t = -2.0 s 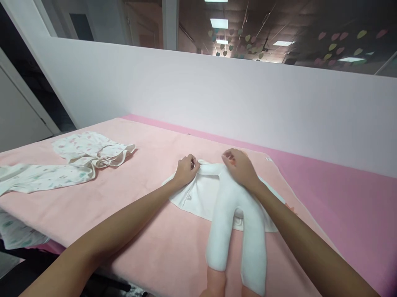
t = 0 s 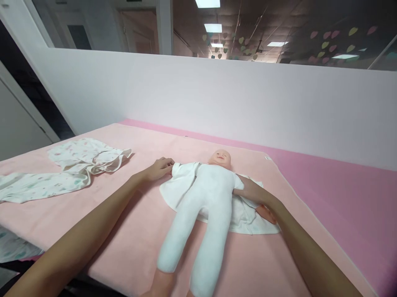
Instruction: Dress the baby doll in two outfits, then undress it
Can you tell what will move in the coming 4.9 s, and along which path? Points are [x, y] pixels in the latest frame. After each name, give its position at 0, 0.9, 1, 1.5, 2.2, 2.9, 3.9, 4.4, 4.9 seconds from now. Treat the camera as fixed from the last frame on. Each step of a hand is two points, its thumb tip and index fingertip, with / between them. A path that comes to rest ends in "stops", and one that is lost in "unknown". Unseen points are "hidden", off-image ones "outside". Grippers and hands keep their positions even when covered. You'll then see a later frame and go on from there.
baby doll with white cloth body: [210, 193] [209, 190] [208, 189] [206, 191] [207, 197] [206, 194] [205, 190] [198, 187] [204, 193]
white open-front baby shirt: [242, 211] [240, 212] [240, 212] [240, 211] [240, 211] [237, 207] [236, 203] [230, 199] [237, 205]
left hand: [174, 167]/[175, 167] [174, 174]/[175, 168] [173, 175]/[173, 168] [172, 173]/[172, 168] [244, 197]/[246, 186] [245, 170]/[241, 165] [241, 172]/[244, 168] [230, 174]/[232, 171] [242, 186]/[235, 174]
right hand: [230, 188]/[225, 178] [232, 185]/[230, 183] [229, 183]/[229, 181] [244, 178]/[244, 184] [254, 174]/[250, 182] [236, 188]/[244, 185] [247, 183]/[248, 182] [255, 179]/[251, 181] [251, 178]/[251, 178]

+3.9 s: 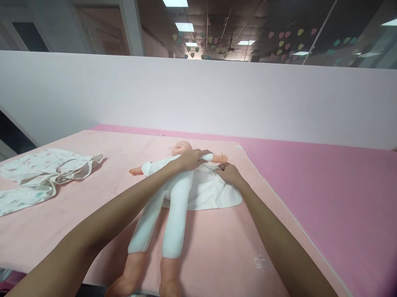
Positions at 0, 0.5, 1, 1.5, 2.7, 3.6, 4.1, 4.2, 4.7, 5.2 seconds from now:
left hand: [207, 160]/[211, 156] [199, 164]/[202, 161] [211, 172]/[206, 164] unknown
right hand: [217, 169]/[219, 169] [223, 165]/[221, 167] [218, 164]/[219, 164] [208, 163]/[209, 164] [230, 177]/[227, 172] [221, 183]/[225, 186] [220, 194]/[226, 195] [221, 196]/[223, 197] [213, 207]/[221, 206] [229, 186]/[232, 195]

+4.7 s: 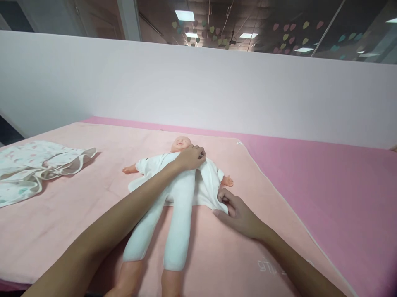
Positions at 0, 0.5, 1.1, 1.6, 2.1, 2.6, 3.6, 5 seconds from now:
left hand: [202, 156]/[203, 157] [203, 154]/[204, 156] [203, 153]/[203, 155] [209, 162]/[210, 163] [204, 153]/[206, 154] [204, 155]/[204, 159] [211, 148]/[212, 149] [194, 159]/[194, 157]
right hand: [215, 207]/[223, 206] [232, 185]/[235, 194] [228, 167]/[221, 163] [226, 172]/[219, 167] [226, 170]/[221, 166] [217, 180]/[223, 185] [227, 179]/[232, 180] [216, 194]/[211, 185]

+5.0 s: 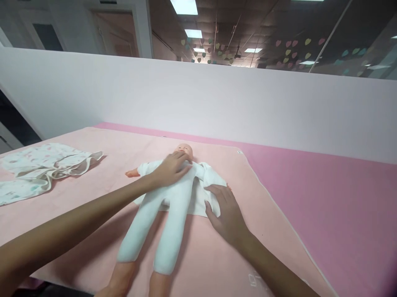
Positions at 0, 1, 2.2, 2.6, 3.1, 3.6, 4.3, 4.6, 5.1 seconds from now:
baby doll with white cloth body: [174, 189] [172, 183] [173, 183] [173, 183] [173, 184] [167, 182] [169, 186] [169, 185] [169, 183]
white open-front baby shirt: [202, 186] [202, 188] [203, 187] [204, 188] [204, 188] [194, 201] [199, 174] [198, 174] [202, 176]
left hand: [191, 165]/[191, 164] [145, 170]/[149, 164] [146, 171]/[148, 165] [145, 170]/[148, 164] [145, 170]/[148, 164] [147, 167]/[147, 166] [137, 181]/[135, 181] [134, 182]/[127, 185] [133, 178]/[129, 175]
right hand: [209, 201]/[205, 192] [201, 161]/[207, 169] [199, 170]/[202, 166] [199, 170]/[201, 163] [198, 167]/[202, 159] [175, 165]/[174, 158] [152, 161]/[151, 164] [153, 160]/[152, 160] [164, 144]/[162, 142]

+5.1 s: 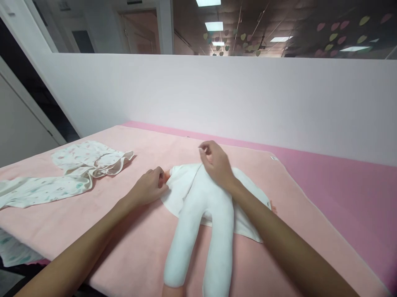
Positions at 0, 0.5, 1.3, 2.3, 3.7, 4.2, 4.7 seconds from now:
baby doll with white cloth body: [210, 196] [211, 195] [225, 174] [228, 178] stops
white open-front baby shirt: [247, 191] [249, 209] [254, 183] [256, 183] [256, 188] stops
left hand: [166, 184]/[162, 181] [188, 177]/[188, 173] unknown
right hand: [203, 151]/[200, 149] [247, 184]/[244, 184] [249, 167]/[252, 169] [249, 210]/[245, 210] [271, 199]/[279, 201] [278, 198]/[282, 203] [281, 197]/[286, 204]

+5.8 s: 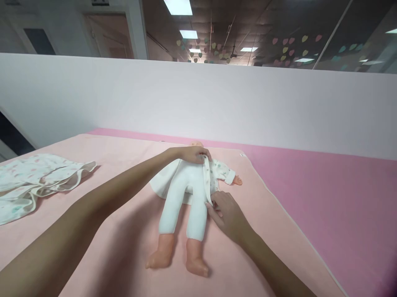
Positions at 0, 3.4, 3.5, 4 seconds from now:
patterned baby pants: [16, 208] [38, 195] [115, 221] [190, 182]

